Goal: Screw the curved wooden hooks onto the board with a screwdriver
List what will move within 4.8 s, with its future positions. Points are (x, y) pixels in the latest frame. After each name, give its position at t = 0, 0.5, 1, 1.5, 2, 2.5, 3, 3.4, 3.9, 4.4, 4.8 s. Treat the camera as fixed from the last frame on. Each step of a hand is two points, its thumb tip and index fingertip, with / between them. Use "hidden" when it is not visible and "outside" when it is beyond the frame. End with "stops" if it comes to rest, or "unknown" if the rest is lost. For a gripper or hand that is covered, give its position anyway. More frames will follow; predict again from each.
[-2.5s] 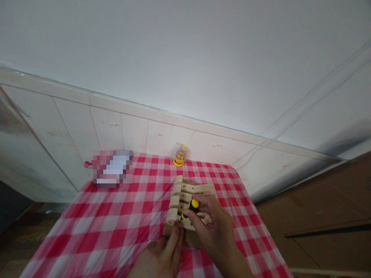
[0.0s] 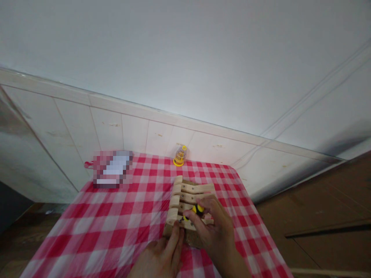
yellow and black screwdriver: (195, 211) (191, 213) (191, 211) (192, 212) (191, 211) (192, 210) (209, 215) (211, 216) (210, 217) (208, 219) (205, 217)
left hand: (169, 255)/(183, 237) (168, 253)/(182, 235) (169, 256)/(183, 239) (168, 251)/(182, 233) (168, 253)/(181, 235) (169, 257)/(184, 239) (168, 252)/(182, 232) (167, 250)/(182, 229) (174, 260)/(186, 241) (175, 261)/(182, 250) (185, 252)/(187, 246)
right hand: (191, 206)/(195, 205) (196, 216)/(191, 204) (191, 209)/(193, 205) (192, 211)/(188, 204) (197, 212)/(190, 198) (193, 211)/(194, 201) (211, 214)/(214, 203) (212, 217)/(215, 206) (213, 220)/(213, 206) (207, 221)/(206, 212) (203, 219)/(201, 208)

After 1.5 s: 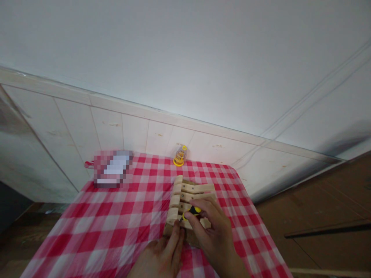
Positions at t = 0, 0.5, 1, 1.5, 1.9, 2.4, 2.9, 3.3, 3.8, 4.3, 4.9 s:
yellow and black screwdriver: (192, 212) (191, 211) (193, 210) (209, 215) (211, 216) (210, 217) (208, 219) (205, 216) (211, 217) (209, 220) (210, 221)
left hand: (168, 251)/(182, 233) (168, 252)/(181, 234) (169, 256)/(184, 238) (168, 252)/(182, 232) (168, 250)/(182, 229) (174, 259)/(186, 240) (175, 260)/(182, 250) (185, 252)/(187, 246) (194, 249)/(199, 241) (193, 256)/(200, 244) (203, 262)/(202, 245)
right hand: (192, 211)/(189, 204) (197, 212)/(191, 198) (194, 210)/(194, 201) (211, 214)/(214, 203) (213, 217)/(216, 206) (213, 220)/(213, 205) (207, 221)/(206, 212) (203, 218)/(201, 208) (207, 214)/(216, 210) (207, 221)/(214, 212) (209, 220)/(217, 215)

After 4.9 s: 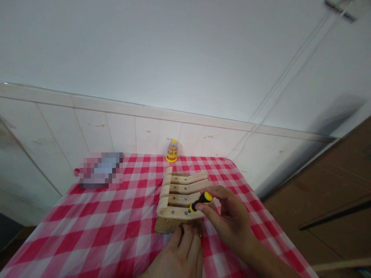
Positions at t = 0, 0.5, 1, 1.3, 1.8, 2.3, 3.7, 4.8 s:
right hand: (200, 201)/(207, 194) (201, 197)/(210, 191) (206, 201)/(201, 187) (204, 202)/(204, 190) (200, 199)/(210, 192) (200, 200)/(208, 190) (201, 202)/(204, 190) (201, 205)/(207, 194)

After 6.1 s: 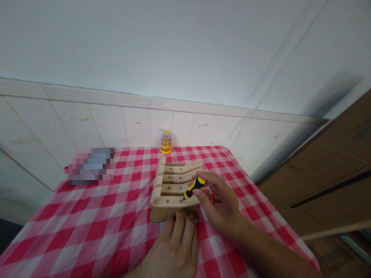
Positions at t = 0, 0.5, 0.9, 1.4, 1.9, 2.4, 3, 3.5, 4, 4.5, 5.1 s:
yellow and black screwdriver: (194, 187) (195, 188) (195, 187) (195, 188) (194, 187) (195, 187) (197, 187) (194, 188) (195, 187) (190, 186) (170, 177)
right hand: (197, 189)/(197, 174) (195, 189)/(199, 176) (194, 188)/(201, 177) (195, 189)/(196, 176) (197, 189)/(196, 175) (194, 188)/(200, 177) (193, 189)/(203, 180) (198, 191)/(198, 176) (196, 187)/(199, 175) (190, 186)/(190, 176) (171, 173)/(167, 160)

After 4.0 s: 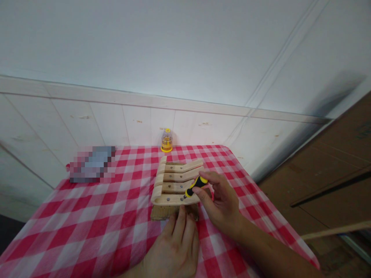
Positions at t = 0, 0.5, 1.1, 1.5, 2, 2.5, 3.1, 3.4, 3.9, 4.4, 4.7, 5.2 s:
yellow and black screwdriver: (196, 185) (191, 185) (171, 176) (172, 178) (170, 177) (172, 177) (170, 179) stops
left hand: (200, 242)/(197, 225) (200, 241)/(197, 223) (202, 239)/(197, 219) stops
right hand: (197, 186)/(199, 173) (191, 185)/(191, 175) (172, 172)/(168, 159) (173, 173)/(169, 161) (173, 175)/(167, 160) (170, 175)/(172, 162) (168, 178)/(171, 167) (168, 178)/(172, 168) (169, 179)/(164, 167) (173, 177)/(167, 165) (170, 178)/(168, 166) (168, 180)/(170, 169)

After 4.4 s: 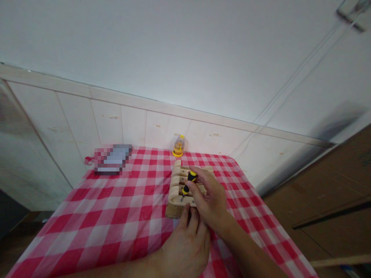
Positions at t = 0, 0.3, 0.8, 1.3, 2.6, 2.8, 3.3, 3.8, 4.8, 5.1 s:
yellow and black screwdriver: (190, 182) (189, 182) (190, 183) (191, 184) (189, 185) (189, 185) (198, 178) (210, 187) (208, 191) (207, 189)
right hand: (191, 180)/(187, 169) (188, 181)/(188, 170) (186, 182)/(190, 173) (186, 183)/(189, 172) (189, 185)/(187, 171) (188, 185)/(187, 172) (195, 177)/(198, 165) (208, 187)/(211, 176) (209, 191)/(210, 178) (210, 192)/(210, 177)

